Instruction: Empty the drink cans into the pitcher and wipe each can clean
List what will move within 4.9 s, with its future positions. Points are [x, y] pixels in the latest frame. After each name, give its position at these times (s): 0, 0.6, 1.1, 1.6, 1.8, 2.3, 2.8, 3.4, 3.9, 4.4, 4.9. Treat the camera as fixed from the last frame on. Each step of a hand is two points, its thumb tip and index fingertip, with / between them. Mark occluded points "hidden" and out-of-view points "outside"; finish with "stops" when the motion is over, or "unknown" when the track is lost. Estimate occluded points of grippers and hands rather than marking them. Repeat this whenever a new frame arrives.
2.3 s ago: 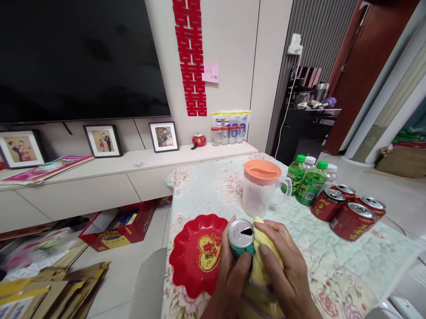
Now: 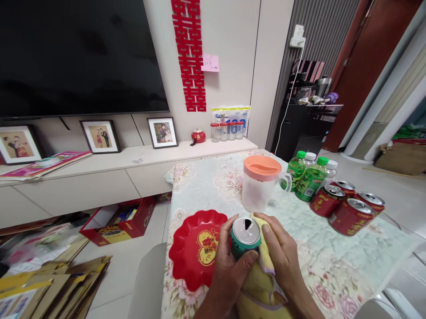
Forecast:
green drink can: [245, 240] [239, 237] [245, 238] [240, 237] [240, 237] [246, 241] [247, 245] [248, 251] [255, 253] [249, 244] [240, 237]
yellow cloth: [260, 276] [257, 277] [261, 277] [258, 277] [260, 277] [262, 280] [268, 275] [271, 290] [280, 292] [268, 285] [263, 290]
left hand: [254, 251]/[237, 220] [251, 245]/[230, 216] [249, 246]/[238, 219] [250, 245]/[230, 214] [252, 248]/[232, 216] [253, 250]/[238, 221] [263, 256]/[248, 225] [266, 260]/[255, 230] [272, 272]/[261, 232] [259, 255]/[243, 224] [251, 244]/[231, 218]
right hand: [263, 225]/[253, 218] [258, 229]/[248, 223] [261, 223]/[251, 218] [258, 228]/[249, 222] [261, 234]/[252, 221] [262, 222]/[251, 220] [263, 243]/[261, 234] [264, 252]/[258, 256] [275, 254]/[268, 257] [271, 228]/[264, 220] [255, 226]/[249, 236]

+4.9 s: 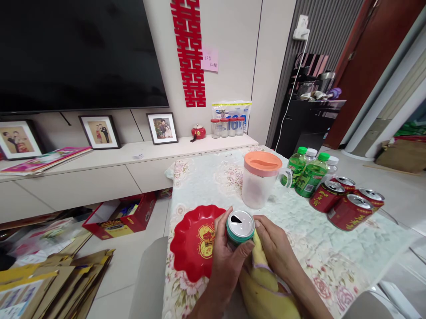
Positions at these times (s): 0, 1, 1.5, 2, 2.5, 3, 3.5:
green drink can: [240, 231] [242, 234] [235, 230] [245, 236] [241, 233] [244, 234] [255, 233]
yellow cloth: [262, 282] [261, 277] [256, 266] [264, 269] [264, 282] [265, 275] [265, 275]
left hand: [250, 238]/[231, 212] [252, 243]/[235, 214] [247, 236]/[226, 217] [255, 244]/[238, 213] [251, 241]/[230, 212] [257, 242]/[237, 214] [264, 250]/[241, 218]
right hand: [254, 220]/[249, 230] [258, 216]/[250, 219] [255, 231]/[247, 224] [262, 218]/[253, 216] [260, 221]/[256, 223] [270, 220]/[263, 208] [252, 244]/[260, 205]

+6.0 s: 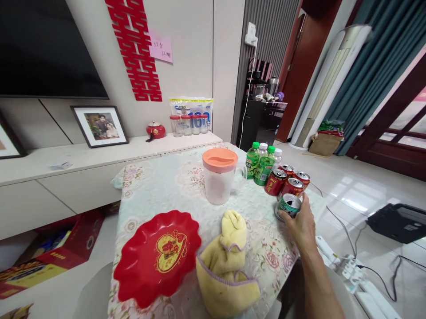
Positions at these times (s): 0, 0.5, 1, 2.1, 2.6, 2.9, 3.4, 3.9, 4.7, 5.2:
green drink can: [288, 208] [289, 208] [272, 214] stops
yellow cloth: [226, 268] [226, 268] [226, 268] [226, 268] [226, 268] [211, 273] [231, 255] [227, 238] stops
red scalloped plate: [158, 256] [158, 256] [158, 256] [158, 256] [158, 256] [158, 249] [172, 243] [169, 237] stops
right hand: [280, 208]/[301, 191] [281, 207]/[304, 193] [268, 212]/[271, 201] [227, 160]/[227, 156] [232, 165]/[232, 158] [209, 244]/[206, 226] [245, 228]/[235, 225] [212, 245]/[203, 229] [214, 253]/[223, 220] [216, 247]/[224, 218]

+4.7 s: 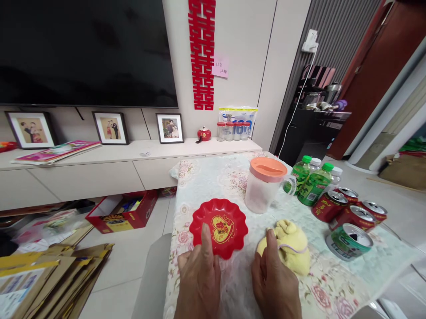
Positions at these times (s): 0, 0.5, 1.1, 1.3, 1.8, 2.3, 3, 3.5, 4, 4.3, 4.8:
left hand: [209, 256]/[203, 227] [208, 252]/[202, 225] [209, 254]/[207, 224] [209, 254]/[204, 225] [214, 258]/[225, 244] [244, 265]/[246, 231] [275, 192]/[253, 164] [273, 192]/[254, 166] [276, 192]/[254, 166] stops
right hand: [258, 256]/[270, 228] [259, 252]/[271, 226] [260, 252]/[271, 226] [259, 253]/[269, 226] [254, 255]/[248, 234] [278, 166]/[275, 165] unknown

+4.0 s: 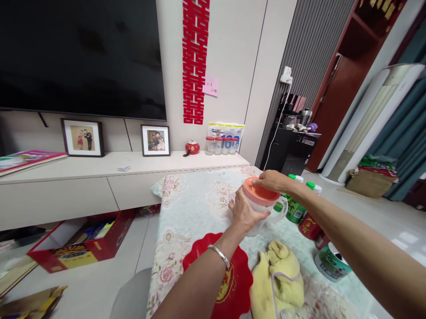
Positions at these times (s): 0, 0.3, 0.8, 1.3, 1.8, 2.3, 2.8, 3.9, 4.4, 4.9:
orange pitcher lid: [260, 191] [260, 192] [259, 192] [260, 191] [261, 190] [259, 190] [260, 191] [268, 175] [274, 215] [215, 211]
left hand: [268, 212]/[245, 185] [269, 214]/[246, 185] [268, 213]/[245, 186] [269, 214]/[246, 187] [268, 213]/[244, 186] [268, 214]/[245, 187] [267, 216]/[247, 187] [273, 211]/[248, 185] [244, 205]/[249, 196] [202, 215]/[201, 205]

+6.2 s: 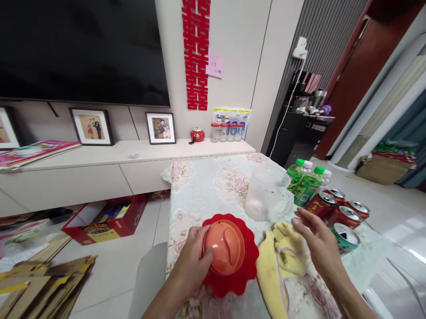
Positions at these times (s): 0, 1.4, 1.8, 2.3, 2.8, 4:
green drink can: [342, 238] [342, 238] [342, 238] [338, 239] hidden [316, 188]
left hand: [210, 247]/[213, 226] [271, 213]/[241, 179] [273, 215]/[251, 184] [271, 213]/[252, 186] stops

